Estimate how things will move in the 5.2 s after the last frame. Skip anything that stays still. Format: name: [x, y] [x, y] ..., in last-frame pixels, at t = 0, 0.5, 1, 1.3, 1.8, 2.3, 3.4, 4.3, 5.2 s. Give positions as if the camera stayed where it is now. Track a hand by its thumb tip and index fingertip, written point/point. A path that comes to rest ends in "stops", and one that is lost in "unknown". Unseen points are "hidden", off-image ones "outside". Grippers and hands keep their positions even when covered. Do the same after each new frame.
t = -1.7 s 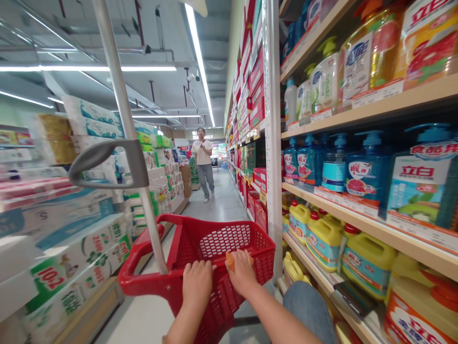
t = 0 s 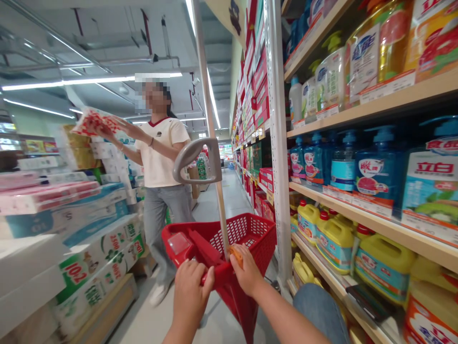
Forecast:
small red shopping cart with flag: [223, 258] [224, 253] [219, 252] [222, 249] [226, 250] [230, 250] [231, 255] [228, 256] [225, 256]
orange cloth: [236, 254] [250, 262] [230, 250] [211, 272] [222, 255] [226, 251] [240, 238] [248, 238] [243, 256]
left hand: [212, 267]/[208, 280] [224, 271]/[217, 271] [226, 284]/[222, 256] [201, 253]/[201, 239] [210, 246]/[211, 244] [213, 250]/[211, 259] [223, 255]/[221, 266] [222, 260]/[231, 264] [234, 258]/[234, 255]
right hand: [231, 257]/[229, 248] [247, 266]/[249, 245] [225, 254]/[222, 233] [213, 285]/[213, 251] [226, 267]/[231, 238] [228, 256]/[232, 235] [238, 241]/[240, 232] [245, 236]/[246, 230] [242, 258]/[246, 251]

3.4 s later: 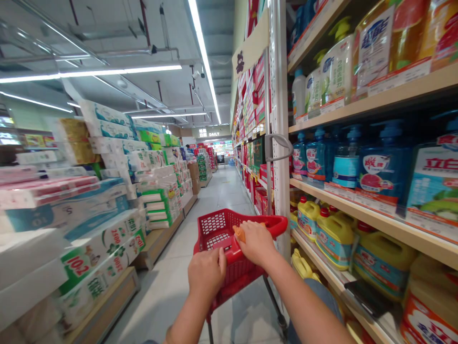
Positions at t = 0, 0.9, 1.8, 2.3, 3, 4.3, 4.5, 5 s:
small red shopping cart with flag: [230, 250] [227, 251] [224, 251] [223, 256] [221, 262] [230, 255] [232, 254] [235, 255]
orange cloth: [239, 233] [247, 234] [242, 251] [250, 239] [231, 254] [241, 265] [246, 261] [246, 279]
left hand: [222, 250]/[219, 261] [221, 256]/[230, 259] [233, 253]/[233, 250] [227, 251]/[226, 254] [221, 264]/[221, 264] [230, 297]/[226, 292] [226, 291]/[219, 295] [231, 290]/[226, 294]
right hand: [237, 236]/[240, 227] [245, 232]/[246, 226] [241, 253]/[246, 246] [252, 245]/[252, 237] [232, 256]/[232, 251] [243, 264]/[244, 261] [247, 261]/[247, 260] [246, 283]/[245, 278]

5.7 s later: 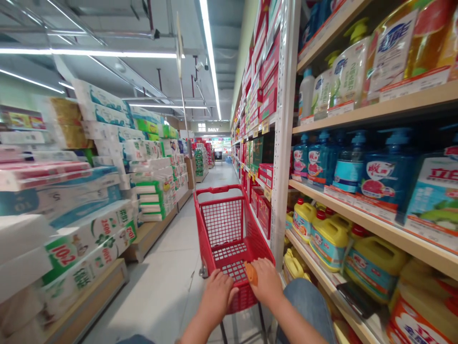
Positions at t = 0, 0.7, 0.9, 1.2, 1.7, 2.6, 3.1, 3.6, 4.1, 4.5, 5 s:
small red shopping cart with flag: [229, 248] [225, 244] [224, 244] [222, 244] [220, 245] [214, 249] [208, 256] [212, 260] [214, 260] [214, 258] [216, 249]
orange cloth: [250, 273] [256, 269] [253, 278] [258, 271] [264, 262] [254, 247] [258, 246] [251, 244] [238, 248] [228, 250] [236, 237]
left hand: [235, 285]/[231, 288] [240, 280]/[239, 271] [245, 274]/[243, 266] [237, 263]/[237, 258] [230, 254]/[229, 252] [209, 244]/[204, 245] [205, 249]/[196, 254] [202, 254]/[199, 258] [176, 258]/[174, 249] [176, 260]/[175, 268] [197, 254]/[201, 259]
right hand: [252, 277]/[251, 265] [255, 269]/[253, 266] [251, 277]/[250, 269] [258, 269]/[257, 269] [264, 263]/[263, 261] [256, 249]/[254, 248] [260, 243]/[259, 243] [250, 244]/[250, 239] [236, 250]/[234, 243] [225, 251]/[223, 241] [234, 239]/[233, 231]

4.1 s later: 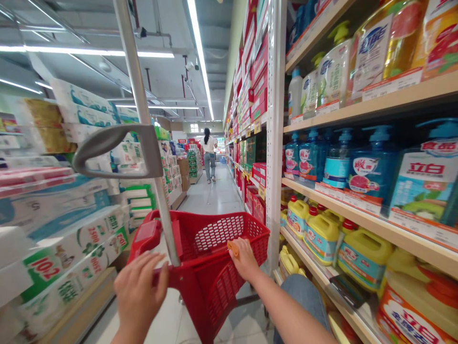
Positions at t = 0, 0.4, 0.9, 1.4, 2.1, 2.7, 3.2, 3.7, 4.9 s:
small red shopping cart with flag: [209, 263] [209, 261] [211, 252] [209, 244] [207, 243] [214, 245] [213, 252] [215, 254] [211, 246]
orange cloth: [233, 249] [223, 252] [231, 238] [221, 259] [211, 258] [225, 241] [221, 235] [222, 235] [232, 234]
left hand: [169, 264]/[167, 255] [169, 266]/[168, 275] [191, 259]/[196, 263] [204, 251]/[209, 255] [199, 234]/[199, 232] [194, 235]/[192, 242] [195, 242]/[187, 256] [195, 248]/[189, 268] [207, 238]/[210, 242]
right hand: [231, 251]/[229, 244] [220, 253]/[218, 243] [229, 240]/[227, 232] [218, 264]/[216, 238] [214, 263]/[213, 245] [224, 245]/[221, 228] [218, 241]/[224, 216] [220, 239]/[225, 223] [228, 237]/[231, 238]

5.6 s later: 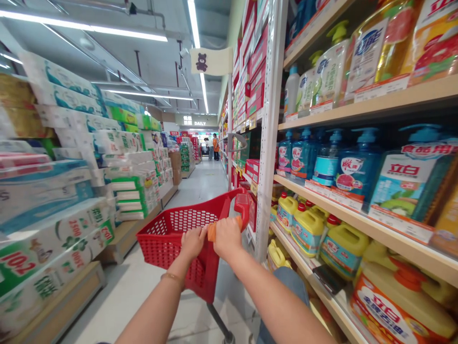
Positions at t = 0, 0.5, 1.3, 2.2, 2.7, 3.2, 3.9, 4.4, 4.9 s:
small red shopping cart with flag: [195, 241] [194, 243] [204, 244] [204, 239] [209, 244] [212, 242] [208, 240] [200, 238] [191, 238]
orange cloth: [212, 232] [212, 235] [207, 239] [196, 259] [207, 270] [211, 272] [232, 254] [226, 253] [226, 250]
left hand: [205, 228]/[203, 236] [206, 236]/[204, 238] [186, 259]/[183, 265] [193, 279]/[191, 283] [196, 281]/[191, 284] [202, 276]/[200, 278] [213, 275]/[210, 274] [218, 266]/[213, 262] [215, 251]/[210, 251]
right hand: [219, 234]/[220, 228] [217, 236]/[215, 228] [210, 242]/[209, 239] [197, 263]/[200, 257] [211, 275]/[213, 268] [215, 276]/[217, 269] [234, 257]/[233, 255] [226, 254]/[228, 254] [226, 254]/[228, 252]

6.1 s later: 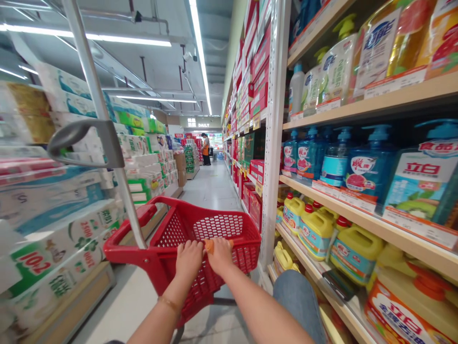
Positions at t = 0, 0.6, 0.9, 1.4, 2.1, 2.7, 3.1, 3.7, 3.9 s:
small red shopping cart with flag: [193, 253] [200, 255] [205, 252] [201, 246] [191, 242] [191, 240] [197, 241] [203, 246] [205, 246]
orange cloth: [209, 246] [209, 244] [207, 245] [210, 237] [213, 249] [197, 239] [214, 226] [200, 229] [212, 227]
left hand: [203, 249]/[201, 251] [194, 250]/[194, 245] [150, 243]/[150, 245] [167, 246]/[173, 252] [197, 241]/[198, 251] [189, 231]/[187, 233] [184, 229]/[185, 228] [196, 237]/[194, 244] [188, 237]/[184, 252]
right hand: [210, 247]/[212, 247] [206, 245]/[205, 239] [205, 244]/[204, 239] [208, 236]/[204, 235] [207, 250]/[212, 229] [202, 245]/[202, 229] [215, 230]/[217, 229] [202, 232]/[204, 228] [210, 227]/[211, 227]

